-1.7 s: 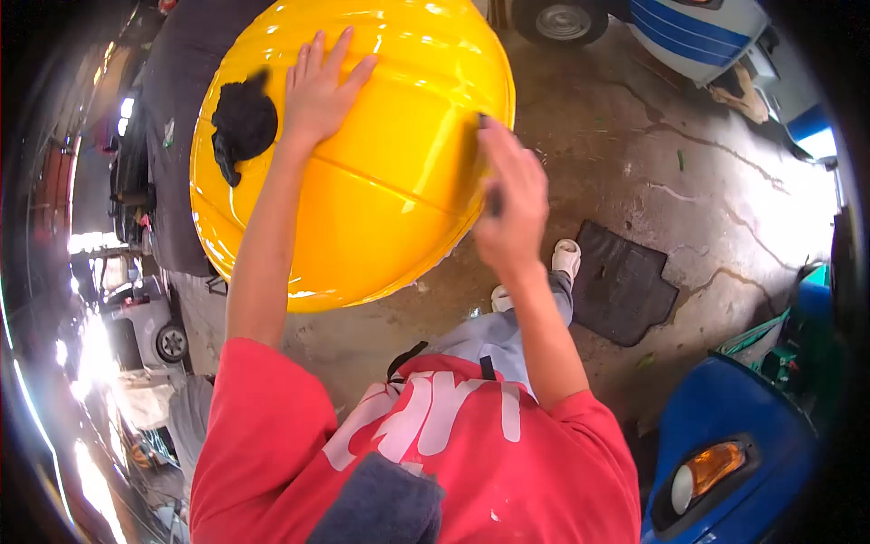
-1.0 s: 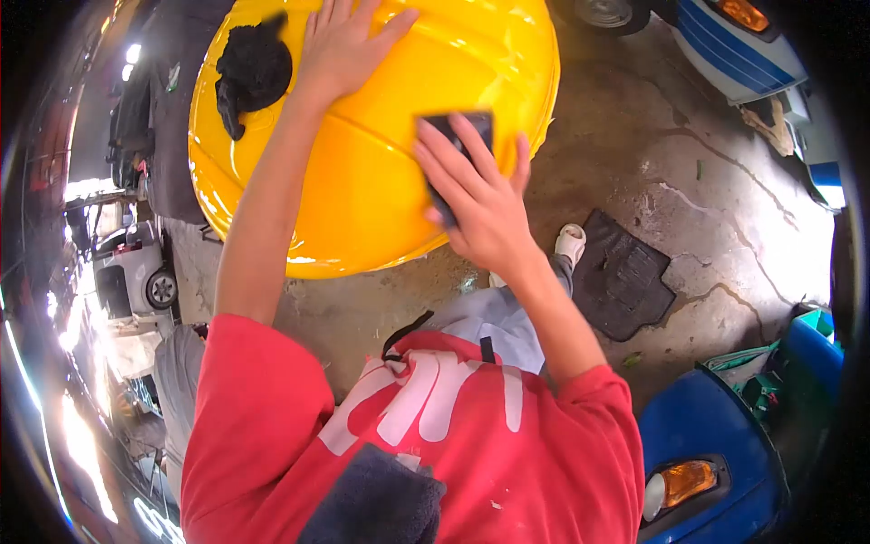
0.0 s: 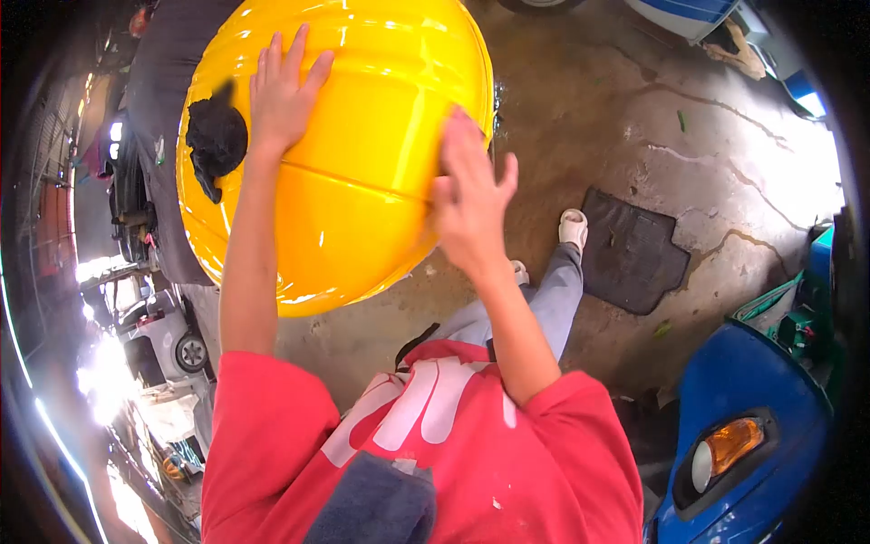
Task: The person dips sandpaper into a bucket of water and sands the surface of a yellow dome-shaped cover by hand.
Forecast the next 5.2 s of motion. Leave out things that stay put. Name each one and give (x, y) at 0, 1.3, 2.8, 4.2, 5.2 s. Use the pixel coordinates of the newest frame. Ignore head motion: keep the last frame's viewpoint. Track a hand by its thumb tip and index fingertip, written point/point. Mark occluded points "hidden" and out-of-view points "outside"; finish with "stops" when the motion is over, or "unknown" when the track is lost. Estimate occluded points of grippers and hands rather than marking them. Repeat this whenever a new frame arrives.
black sandpaper pad: (454, 166) (456, 150) (432, 135) (401, 207) (416, 208)
left hand: (326, 63)/(301, 26) (315, 64)/(300, 29) (329, 58)/(293, 27) (307, 109)/(273, 77) unknown
right hand: (423, 176)/(437, 122) (413, 177)/(447, 120) (406, 185)/(421, 125) (383, 215)/(392, 153) (389, 215)/(404, 157)

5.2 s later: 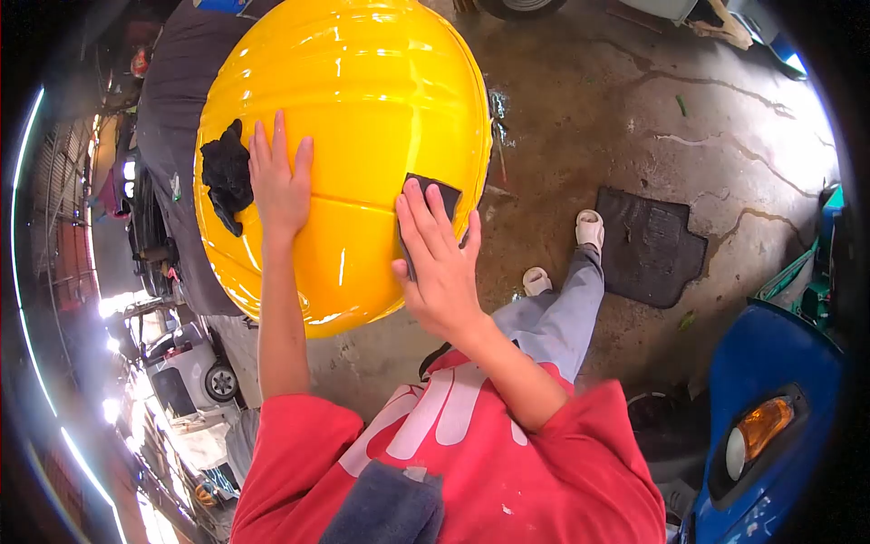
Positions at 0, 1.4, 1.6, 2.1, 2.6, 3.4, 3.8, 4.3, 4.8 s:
black sandpaper pad: (427, 224) (435, 224) (396, 160) (405, 169) (291, 139) (270, 138) (355, 155) (309, 162) (431, 156)
right hand: (402, 234)/(410, 177) (412, 221)/(411, 163) (387, 199)/(374, 144) (386, 207)/(361, 157) (303, 174)/(274, 145) (278, 168)/(255, 144) (361, 191)/(316, 159) (337, 206)/(296, 172) (409, 188)/(392, 130)

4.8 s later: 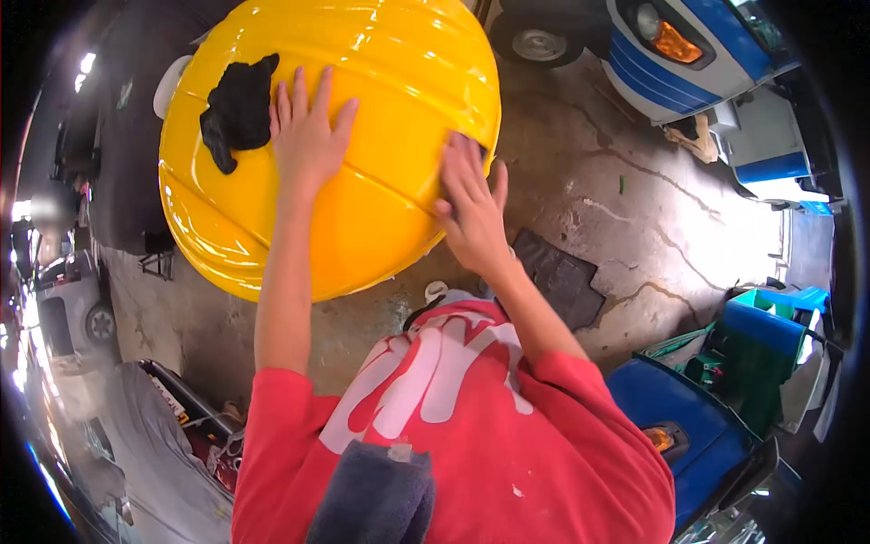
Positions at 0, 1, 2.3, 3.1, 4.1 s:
black sandpaper pad: (465, 173) (481, 172) (540, 196) (415, 183) (438, 200)
right hand: (433, 189)/(443, 138) (452, 193)/(477, 161) (519, 179)/(516, 161) (408, 223)/(406, 178) (415, 211)/(447, 165)

